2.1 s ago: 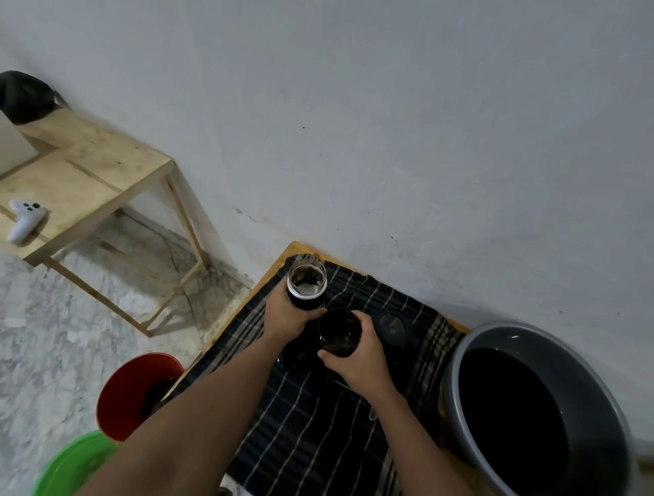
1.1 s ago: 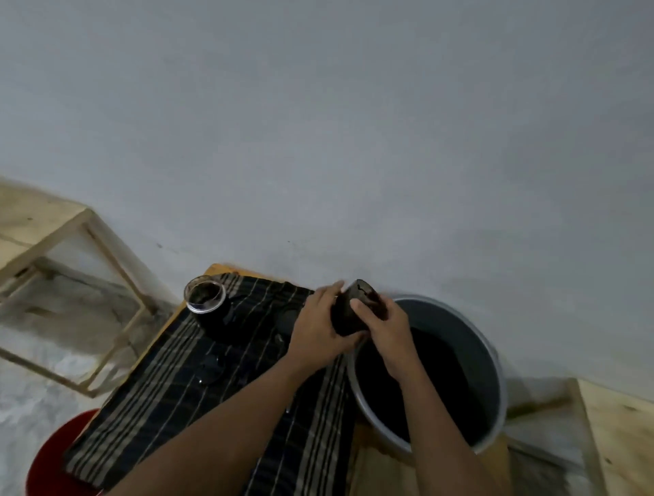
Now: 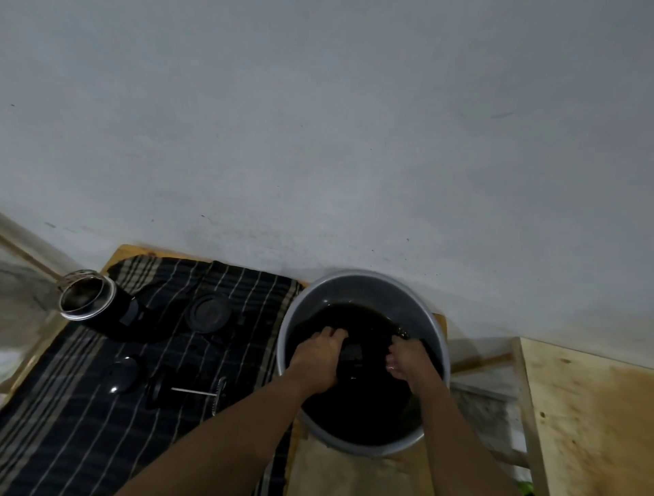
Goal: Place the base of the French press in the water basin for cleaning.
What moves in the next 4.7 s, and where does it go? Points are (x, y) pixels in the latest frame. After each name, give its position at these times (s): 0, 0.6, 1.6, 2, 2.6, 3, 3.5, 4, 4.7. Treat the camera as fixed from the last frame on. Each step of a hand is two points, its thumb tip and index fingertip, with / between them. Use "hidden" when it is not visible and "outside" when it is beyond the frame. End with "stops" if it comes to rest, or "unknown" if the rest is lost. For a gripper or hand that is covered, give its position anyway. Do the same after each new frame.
dark cup-shaped French press base with white bottom: (354, 358) (350, 344) (350, 353) (348, 354) (344, 346) (362, 341) (359, 336) (361, 340) (48, 389)
left hand: (335, 376)/(344, 332) (359, 368)/(362, 338) (328, 373)/(334, 335) (328, 374)/(333, 336) (346, 375)/(345, 328) (367, 319)/(360, 332) (361, 363)/(352, 317) (359, 369)/(357, 323) (52, 426)/(57, 368)
right hand: (394, 339)/(386, 351) (350, 341)/(359, 345) (391, 334)/(385, 344) (366, 327)/(355, 344) (347, 348)/(344, 350) (378, 312)/(370, 315) (373, 337)/(362, 328) (389, 316)/(364, 328) (44, 337)/(63, 376)

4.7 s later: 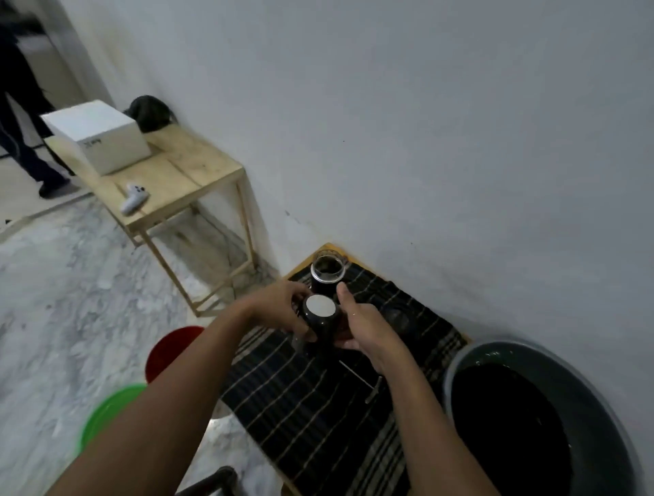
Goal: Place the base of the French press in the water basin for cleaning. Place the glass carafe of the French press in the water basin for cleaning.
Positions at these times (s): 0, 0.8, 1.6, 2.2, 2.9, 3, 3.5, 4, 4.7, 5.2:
dark cup-shaped French press base with white bottom: (320, 315) (275, 354) stops
black-sleeved glass carafe with silver ring: (328, 273) (328, 273) (346, 267) (524, 359) (521, 431) (523, 432) (520, 429) (555, 417) (544, 426) (532, 437)
left hand: (313, 339)/(317, 306) (264, 374)/(270, 329) (341, 290)/(335, 255) (485, 368)/(520, 325) (474, 423)/(504, 393) (475, 424)/(504, 393) (473, 424)/(501, 391) (508, 441)/(527, 429) (538, 414)/(532, 375) (491, 439)/(512, 400)
right hand: (336, 282)/(323, 312) (289, 320)/(291, 344) (331, 263)/(355, 255) (567, 356)/(534, 365) (592, 427)/(565, 444) (578, 414)/(543, 423) (571, 422)/(552, 435) (567, 404)/(583, 407) (557, 430)/(533, 429) (587, 424)/(565, 446)

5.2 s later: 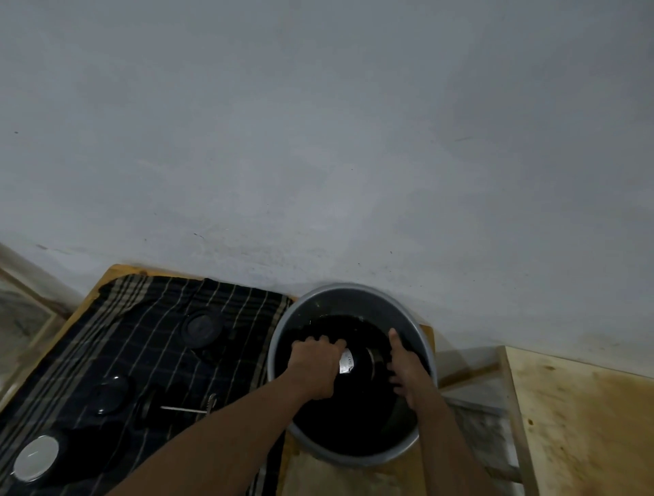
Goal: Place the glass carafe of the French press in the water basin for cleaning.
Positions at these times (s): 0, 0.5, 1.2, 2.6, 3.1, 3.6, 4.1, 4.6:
black-sleeved glass carafe with silver ring: (360, 365) (357, 365) (350, 353) (364, 355) (360, 365) (355, 367) (353, 360) (352, 344)
left hand: (328, 390)/(338, 342) (323, 389)/(336, 340) (343, 390)/(337, 335) (334, 395)/(339, 342) (322, 393)/(334, 339) (319, 388)/(328, 339) (329, 391)/(333, 341) (336, 389)/(346, 331)
right hand: (392, 330)/(389, 352) (383, 324)/(375, 349) (363, 334)/(365, 344) (397, 331)/(382, 337) (389, 348)/(386, 357) (387, 329)/(379, 351) (372, 345)/(366, 356) (345, 367)/(352, 302)

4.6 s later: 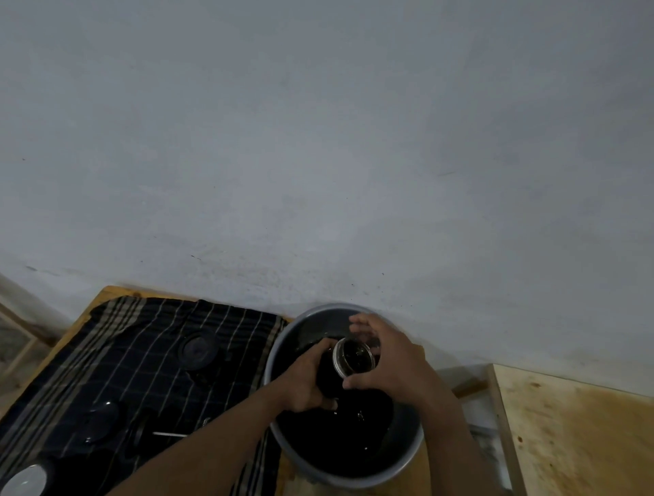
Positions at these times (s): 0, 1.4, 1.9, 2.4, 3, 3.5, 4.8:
black-sleeved glass carafe with silver ring: (347, 363) (342, 345) (338, 343) (345, 347) (336, 351) (326, 338) (296, 289)
black cylindrical insert: hidden (338, 316) (334, 312) (311, 312) (323, 349) (334, 382) (293, 362)
left hand: (332, 409)/(341, 351) (355, 363)/(341, 317) (347, 359)/(336, 314) (342, 349)/(331, 324) (342, 385)/(340, 325) (327, 375)/(324, 329) (322, 320)/(302, 286)
right hand: (342, 386)/(347, 322) (367, 393)/(364, 384) (373, 380)/(374, 361) (372, 347)/(351, 352) (336, 354)/(357, 314) (312, 404)/(329, 351) unknown

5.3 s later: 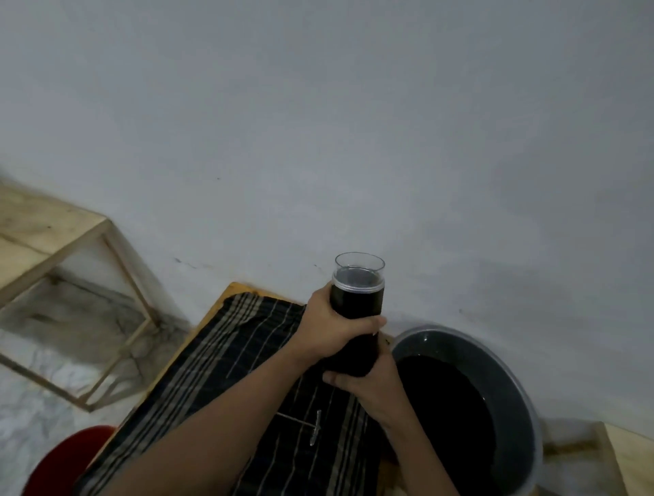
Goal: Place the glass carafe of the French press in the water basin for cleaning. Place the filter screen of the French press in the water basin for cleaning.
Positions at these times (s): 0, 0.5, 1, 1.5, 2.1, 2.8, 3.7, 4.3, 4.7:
black-sleeved glass carafe with silver ring: (358, 292) (269, 287) (214, 286) (244, 325) (244, 329) stops
black cylindrical insert: (353, 357) (266, 348) (255, 344) (267, 368) (270, 375) (278, 478) (285, 472) stops
small round dark filter screen: hidden hidden hidden (269, 361) (273, 368) (278, 471) (284, 472) (307, 434) (423, 376)
left hand: (377, 325)/(360, 297) (280, 313)/(267, 292) (239, 286)/(214, 280) (258, 343)/(235, 317) (256, 346)/(232, 322) (241, 368)/(218, 344) (275, 472)/(270, 484) (300, 414)/(292, 451) (431, 383)/(413, 373)

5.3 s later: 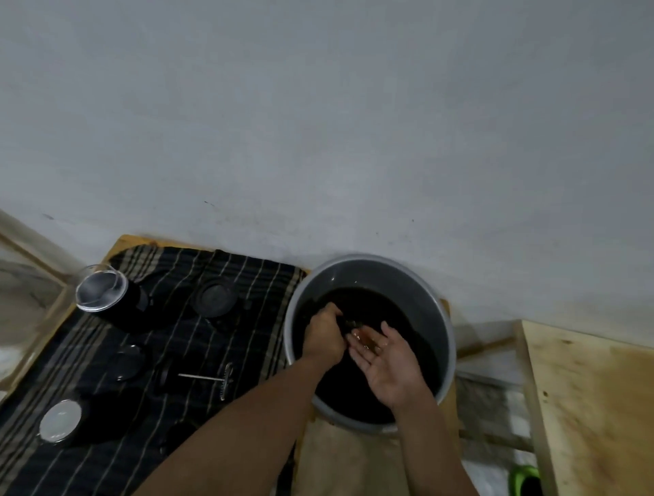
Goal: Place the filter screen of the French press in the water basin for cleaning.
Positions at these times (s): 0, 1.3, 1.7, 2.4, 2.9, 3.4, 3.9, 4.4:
small round dark filter screen: (346, 326) (363, 330) (360, 326) (356, 325) (354, 330) (353, 332) (359, 333) (349, 332)
left hand: (343, 332)/(342, 315) (356, 309)/(354, 336) (357, 325)/(347, 321) (352, 323)/(348, 322) (353, 320)/(350, 326) (355, 331)/(345, 323) (355, 313)/(353, 335) (345, 321)/(345, 335)
right hand: (381, 327)/(363, 333) (377, 324)/(371, 319) (385, 337)/(375, 343) (373, 335)/(368, 327) (386, 335)/(375, 343) (382, 347)/(368, 352) (365, 333)/(364, 330) (373, 333)/(356, 338)

